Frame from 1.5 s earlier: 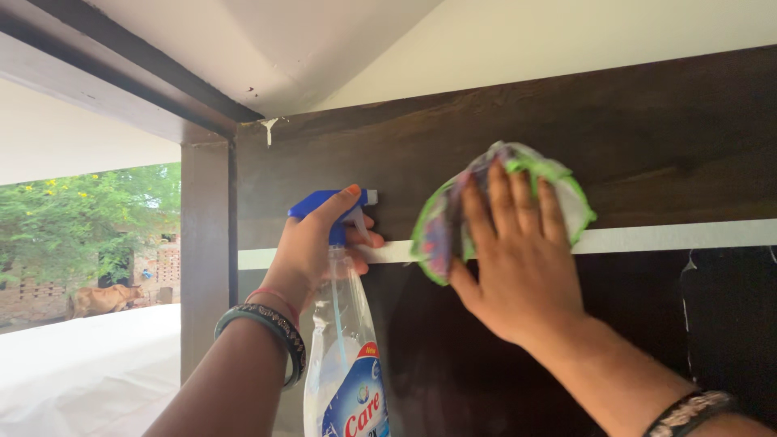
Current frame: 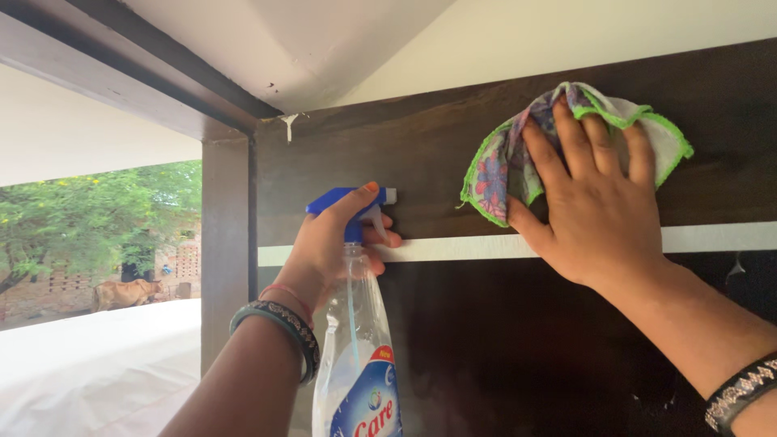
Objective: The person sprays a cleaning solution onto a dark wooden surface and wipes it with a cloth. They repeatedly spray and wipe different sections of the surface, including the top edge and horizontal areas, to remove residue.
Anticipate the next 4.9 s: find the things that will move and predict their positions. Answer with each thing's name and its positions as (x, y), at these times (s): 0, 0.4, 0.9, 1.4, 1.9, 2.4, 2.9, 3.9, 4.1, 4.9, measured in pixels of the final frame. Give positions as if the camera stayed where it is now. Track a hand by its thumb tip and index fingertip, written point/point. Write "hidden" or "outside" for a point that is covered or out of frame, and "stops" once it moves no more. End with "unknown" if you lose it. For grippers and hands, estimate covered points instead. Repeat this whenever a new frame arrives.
clear spray bottle with blue trigger head: (356, 328) (352, 329) (357, 327) (349, 329) (355, 329) (350, 333) (281, 338) (313, 357) (371, 327) (442, 339)
floral cloth with green edging: (571, 151) (551, 188) (566, 162) (555, 170) (442, 260) (523, 318) (427, 220) (475, 274) (603, 174) (644, 225)
left hand: (370, 187)/(382, 220) (371, 187)/(384, 221) (370, 188)/(382, 222) (369, 190)/(382, 223) (366, 188)/(379, 221) (362, 189)/(377, 222) (295, 200)/(317, 234) (358, 214)/(365, 253) (408, 185)/(412, 226) (473, 195)/(477, 233)
right hand: (510, 205)/(535, 126) (507, 226)/(508, 173) (508, 212)/(530, 143) (493, 219)/(530, 149) (411, 316)/(417, 260) (507, 375)/(498, 314) (371, 251)/(386, 200) (433, 324)/(434, 212) (526, 233)/(558, 118) (559, 268)/(611, 180)

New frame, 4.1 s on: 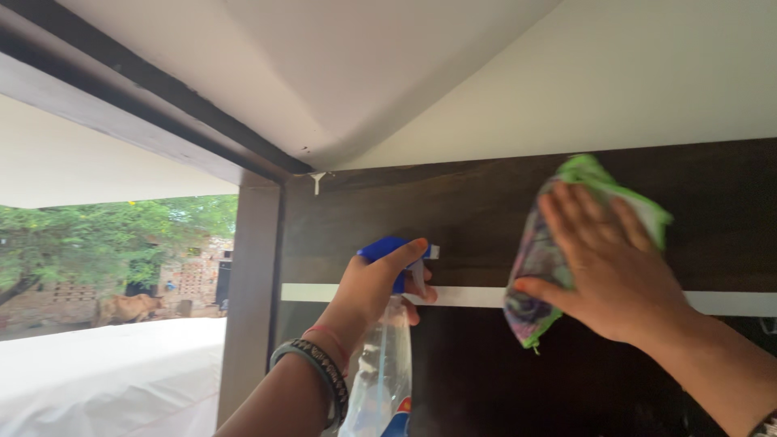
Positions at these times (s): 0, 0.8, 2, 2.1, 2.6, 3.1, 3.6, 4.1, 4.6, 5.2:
clear spray bottle with blue trigger head: (385, 358) (443, 372) (444, 384) (445, 380) (442, 386) (441, 383) (441, 377) (441, 370) (446, 379) (515, 358)
floral cloth with green edging: (578, 243) (610, 287) (613, 396) (634, 350) (718, 306) (679, 273) (530, 253) (581, 265) (754, 268) (767, 279)
left hand: (420, 243)/(422, 274) (473, 252)/(476, 282) (474, 253)/(476, 283) (473, 252)/(476, 280) (472, 253)/(474, 283) (472, 250)/(474, 281) (470, 254)/(475, 281) (468, 255)/(471, 284) (474, 257)/(475, 286) (553, 231)/(547, 262)
right hand: (516, 286)/(543, 195) (542, 318)/(584, 247) outside/(555, 348) (602, 407)/(580, 294) (640, 332)/(698, 264) (642, 263)/(665, 223) (510, 284)/(494, 236) (544, 308)/(542, 255) (658, 299)/(695, 240) (667, 326)/(695, 260)

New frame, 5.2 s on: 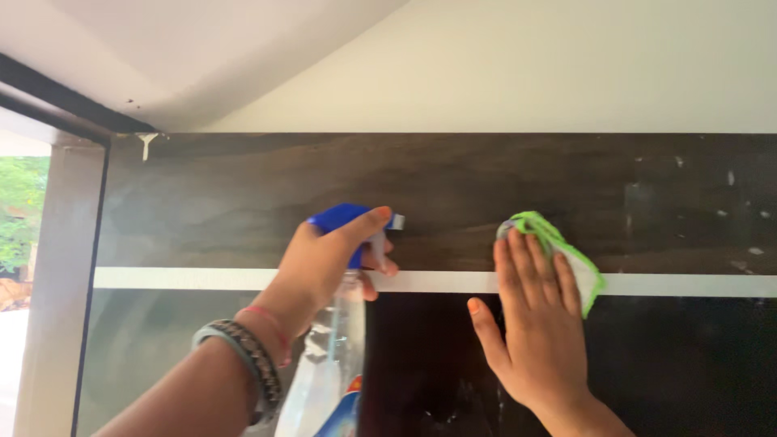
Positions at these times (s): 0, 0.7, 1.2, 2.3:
clear spray bottle with blue trigger head: (333, 345) (361, 357) (362, 371) (365, 381)
floral cloth with green edging: (552, 261) (629, 296) (627, 311) (567, 332)
left hand: (380, 212)/(381, 243) (389, 236)/(393, 269) (390, 242)/(394, 271) (386, 246)/(390, 271)
right hand: (474, 306)/(503, 243) (578, 323)/(593, 271) (579, 333)/(591, 282) (501, 400)/(509, 328)

